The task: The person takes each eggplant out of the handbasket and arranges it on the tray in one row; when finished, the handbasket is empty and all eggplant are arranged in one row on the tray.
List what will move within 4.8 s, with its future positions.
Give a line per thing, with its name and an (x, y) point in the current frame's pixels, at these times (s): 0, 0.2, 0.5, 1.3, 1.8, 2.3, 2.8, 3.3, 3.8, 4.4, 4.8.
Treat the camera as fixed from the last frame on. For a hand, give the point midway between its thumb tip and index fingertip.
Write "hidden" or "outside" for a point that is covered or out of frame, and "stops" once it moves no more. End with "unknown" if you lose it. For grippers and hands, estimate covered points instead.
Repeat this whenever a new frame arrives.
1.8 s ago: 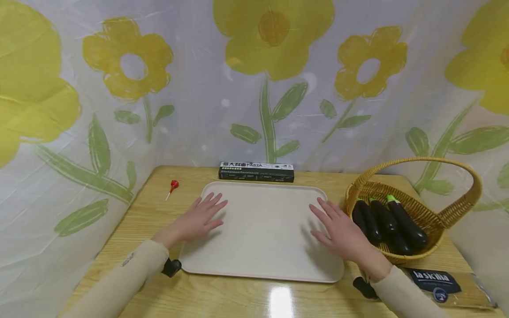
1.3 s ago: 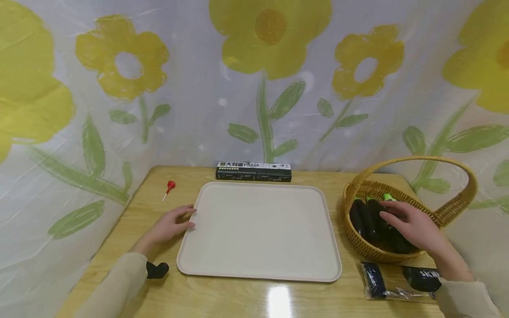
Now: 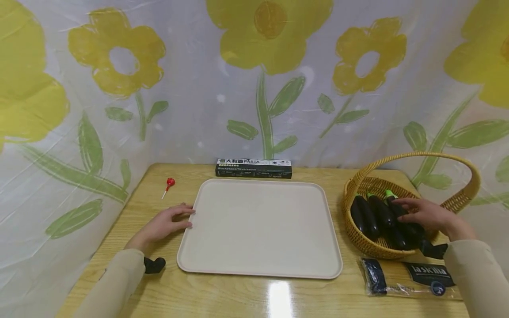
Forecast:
dark purple eggplant with green stem: (403, 218) (405, 218) (406, 217) (397, 244) (364, 239) (296, 217) (251, 213) (230, 211) (215, 211) stops
right hand: (385, 210) (386, 211) (389, 208) (377, 233) (347, 231) (284, 210) (240, 206) (219, 204) (206, 203) (206, 208) (206, 208)

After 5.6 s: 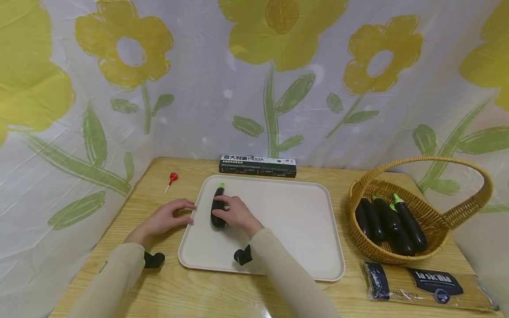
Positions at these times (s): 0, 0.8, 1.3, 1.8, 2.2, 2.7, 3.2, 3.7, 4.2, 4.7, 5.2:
right hand: (209, 204) (214, 201) (247, 206) (317, 212) (368, 206) (388, 187) (382, 195) (374, 203) (372, 205) stops

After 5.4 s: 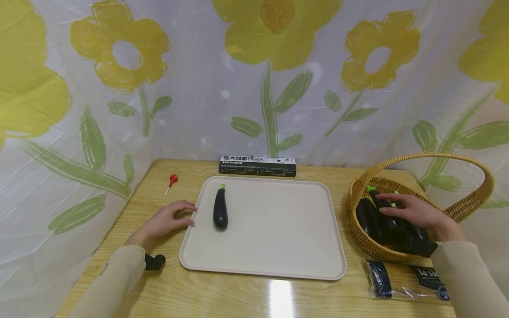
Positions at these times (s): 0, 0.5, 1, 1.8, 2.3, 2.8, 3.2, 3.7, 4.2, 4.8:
dark purple eggplant with green stem: (387, 212) (383, 216) (380, 254) (325, 259) (287, 235) (257, 214) (244, 209) (240, 207) (236, 208) (234, 208)
right hand: (370, 203) (369, 207) (362, 240) (311, 249) (275, 227) (246, 209) (233, 203) (229, 200) stops

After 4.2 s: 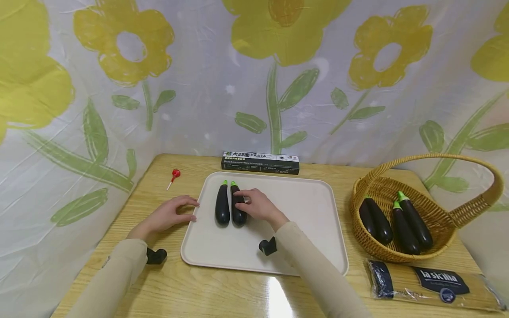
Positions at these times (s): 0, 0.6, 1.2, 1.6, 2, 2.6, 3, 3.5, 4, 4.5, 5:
right hand: (230, 199) (230, 198) (254, 211) (293, 221) (347, 210) (376, 189) (374, 186) (368, 195) (362, 202) (361, 207) (361, 208)

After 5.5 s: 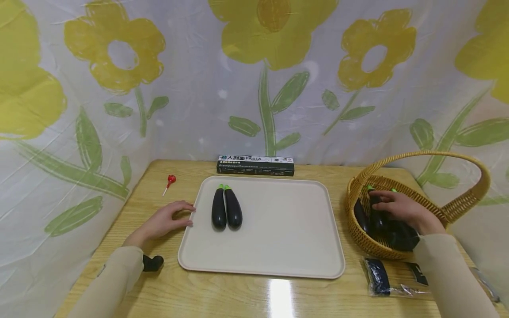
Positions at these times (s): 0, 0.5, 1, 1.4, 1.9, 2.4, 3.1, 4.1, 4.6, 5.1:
dark purple eggplant with green stem: (378, 210) (382, 216) (389, 242) (378, 263) (327, 253) (277, 228) (254, 209) (245, 207) stops
right hand: (361, 199) (368, 200) (373, 224) (362, 242) (313, 239) (265, 219) (243, 201) (238, 202) (238, 202) (252, 214)

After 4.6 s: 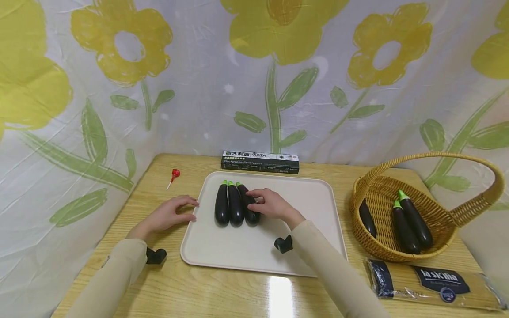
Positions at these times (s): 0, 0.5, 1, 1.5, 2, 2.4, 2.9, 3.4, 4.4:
right hand: (242, 199) (256, 211) (306, 217) (360, 201) (382, 184) (376, 181) (360, 199) (357, 203) (357, 206)

